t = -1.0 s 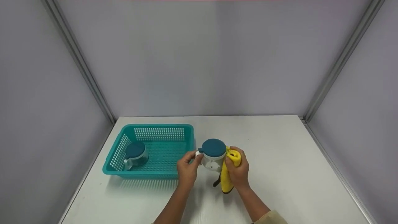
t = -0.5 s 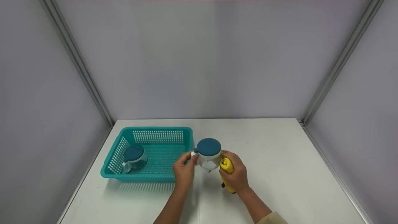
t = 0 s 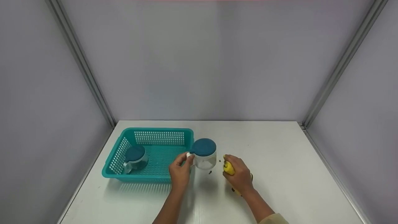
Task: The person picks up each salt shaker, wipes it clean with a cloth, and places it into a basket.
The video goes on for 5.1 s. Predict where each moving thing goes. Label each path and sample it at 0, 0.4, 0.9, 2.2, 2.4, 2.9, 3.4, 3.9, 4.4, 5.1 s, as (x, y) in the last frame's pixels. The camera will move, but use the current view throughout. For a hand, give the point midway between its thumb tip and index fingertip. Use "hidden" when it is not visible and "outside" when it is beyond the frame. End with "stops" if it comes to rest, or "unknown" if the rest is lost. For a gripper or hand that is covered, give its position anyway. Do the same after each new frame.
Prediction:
glass salt shaker with blue lid: (204, 154) (199, 152) (188, 151) (167, 151) (167, 149) (172, 152) (173, 154) stops
yellow cloth with black trim: (234, 175) (244, 179) stops
left hand: (191, 154) (186, 153) (176, 152) (157, 151) (158, 150) (163, 150) (164, 151) (164, 159) (163, 166) (163, 164)
right hand: (223, 164) (232, 166) stops

